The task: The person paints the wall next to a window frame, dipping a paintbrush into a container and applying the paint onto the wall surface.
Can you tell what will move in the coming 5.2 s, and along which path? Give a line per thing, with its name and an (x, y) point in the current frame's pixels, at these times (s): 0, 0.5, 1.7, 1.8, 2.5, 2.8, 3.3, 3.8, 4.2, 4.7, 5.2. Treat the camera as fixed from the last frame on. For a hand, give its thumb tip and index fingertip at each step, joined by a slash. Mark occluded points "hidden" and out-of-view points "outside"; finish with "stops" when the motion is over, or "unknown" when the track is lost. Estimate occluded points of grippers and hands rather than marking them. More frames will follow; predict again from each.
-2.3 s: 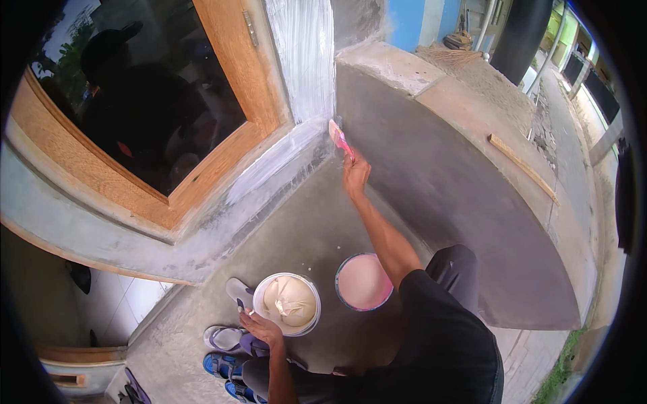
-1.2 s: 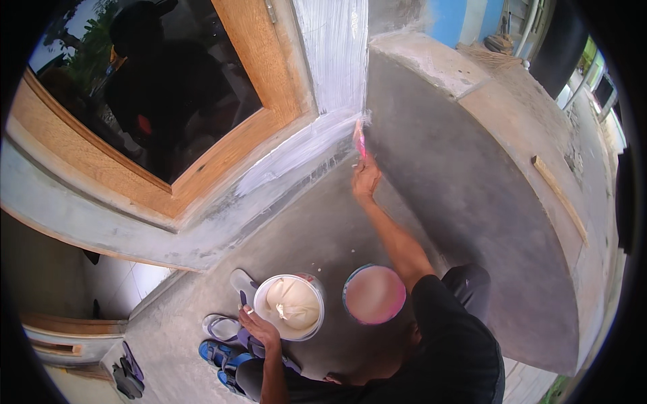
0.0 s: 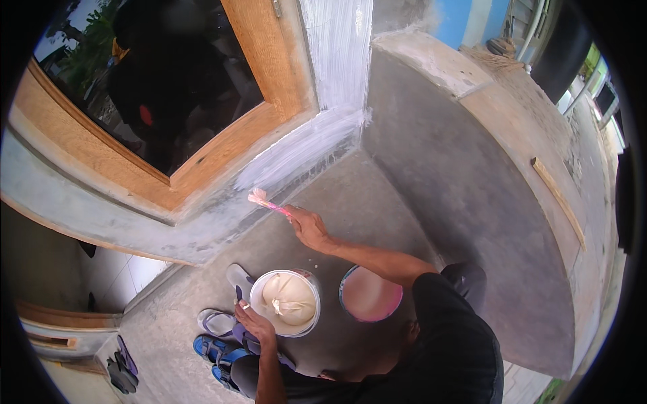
pink paintbrush: (267, 203) (368, 142) (266, 193) (276, 198) (371, 280) (371, 276) (388, 273) (378, 279) (364, 310) (390, 273) (371, 310)
white cigarette: (246, 306) (245, 306) (244, 296) (247, 300) (253, 296) (254, 295) (251, 296) (252, 297) stops
left hand: (251, 309)/(238, 301) (247, 306)/(236, 301) (249, 300)/(241, 296) stops
right hand: (293, 217)/(287, 207) (371, 159)/(374, 154) (290, 212)/(285, 202) (301, 209)/(296, 200) (382, 281)/(380, 279) (377, 277)/(376, 275) (399, 281)/(397, 277) (392, 295)/(387, 287) (377, 307)/(380, 305) (399, 278)/(399, 276) (379, 306)/(384, 305)

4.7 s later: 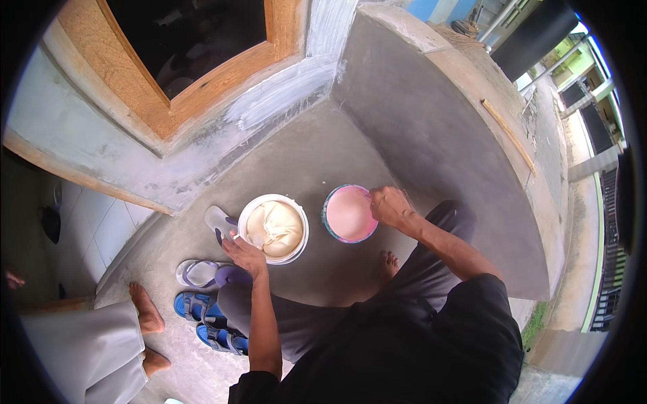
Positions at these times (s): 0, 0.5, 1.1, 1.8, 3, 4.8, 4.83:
pink paintbrush: (368, 197) (356, 230) (372, 199) (362, 211) (364, 220) (204, 162) (193, 170)
white cigarette: (236, 236) (239, 235) (241, 235) (245, 234) (36, 171) (28, 154) (27, 154)
left hand: (237, 233)/(226, 236) (235, 233)/(226, 236) (240, 231)/(229, 235) (245, 228)/(224, 228) (31, 172)/(40, 167) (22, 153)/(30, 157) (22, 156)/(31, 158)
right hand: (377, 200)/(377, 200) (363, 225)/(366, 225) (381, 202)/(381, 202) (373, 207)/(378, 204) (378, 211)/(378, 212) (212, 179)/(212, 173) (202, 191)/(201, 184)

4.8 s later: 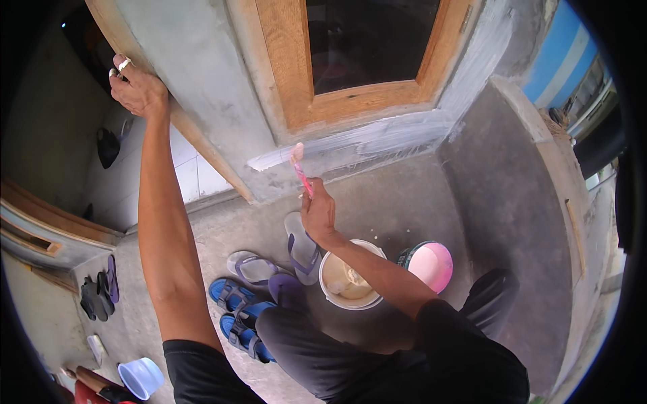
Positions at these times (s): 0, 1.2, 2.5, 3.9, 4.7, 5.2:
pink paintbrush: (300, 170) (259, 182) (325, 158) (418, 162) (355, 155) (410, 143)
white cigarette: (123, 64) (125, 64) (124, 68) (126, 65) (119, 74) (109, 79)
left hand: (118, 60)/(125, 71) (121, 53)/(124, 65) (120, 57)/(120, 71) (121, 56)/(121, 70) (117, 64)/(125, 74) (110, 72)/(115, 74)
right hand: (301, 193)/(304, 186) (282, 200)/(280, 190) (348, 172)/(346, 165) (413, 173)/(416, 170) (376, 163)/(374, 157) (408, 156)/(409, 155)

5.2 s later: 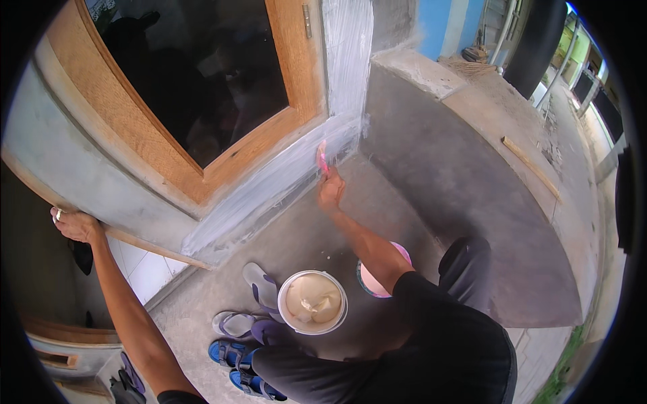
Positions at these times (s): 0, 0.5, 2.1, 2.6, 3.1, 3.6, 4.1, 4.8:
pink paintbrush: (322, 160) (319, 221) (397, 251) (384, 281) (404, 251) (384, 285) (401, 251) (382, 278)
left hand: (56, 210)/(60, 207) (55, 196)/(63, 201) (55, 196)/(58, 211) (56, 201)/(64, 210) stops
right hand: (325, 173)/(326, 171) (346, 222)/(343, 214) (404, 262)/(407, 263) (397, 274)/(401, 274) (411, 254)/(414, 255) (395, 280)/(397, 278) (408, 255)/(410, 254) (397, 274)/(397, 273)

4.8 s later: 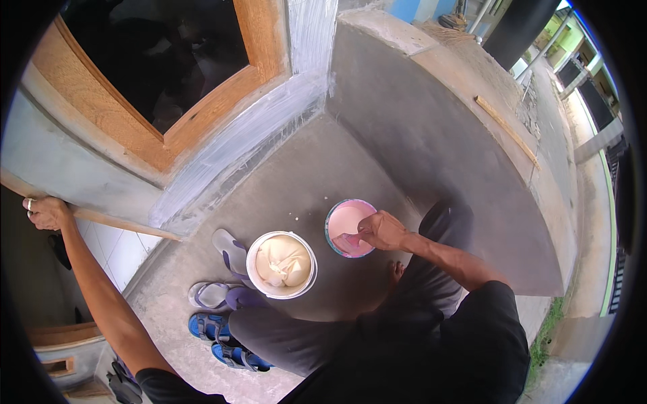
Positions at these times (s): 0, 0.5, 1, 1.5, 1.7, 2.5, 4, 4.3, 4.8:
pink paintbrush: (350, 239) (374, 209) (354, 243) (354, 137) (335, 112) (269, 158) (325, 123) (277, 157) (306, 130)
white cigarette: (29, 204) (30, 205) (30, 206) (29, 209) (24, 224) (17, 237) hidden hidden hidden
left hand: (27, 200)/(38, 203) (28, 200)/(39, 202) (28, 201)/(38, 202) (28, 204)/(39, 206) (25, 216)/(30, 220) (23, 222)/(29, 226) unknown
right hand: (365, 235)/(366, 233) (385, 216)/(382, 211) (372, 237)/(370, 234) (373, 145)/(371, 146) (346, 124)/(345, 121) (297, 160)/(288, 151) (329, 134)/(328, 129) (289, 169)/(288, 161) (325, 137)/(318, 129)

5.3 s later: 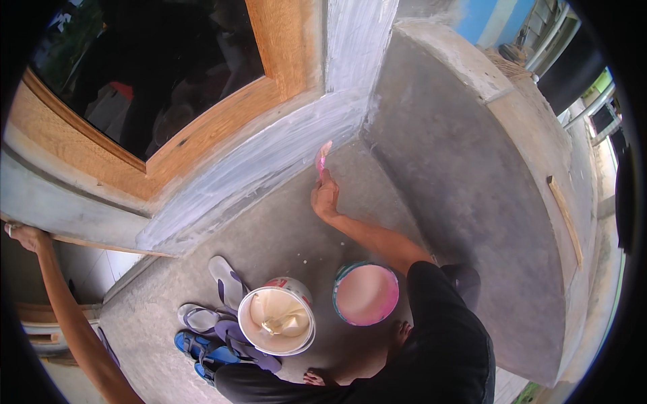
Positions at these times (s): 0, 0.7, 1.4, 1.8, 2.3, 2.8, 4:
pink paintbrush: (322, 161) (366, 139) (274, 189) (346, 148) (259, 204) (333, 162) (325, 163)
right hand: (320, 183)/(321, 175) (372, 160)/(370, 151) (304, 197)/(294, 191) (342, 170)/(344, 166) (288, 208)/(278, 202) (336, 174)/(332, 178) (317, 183)/(314, 180)

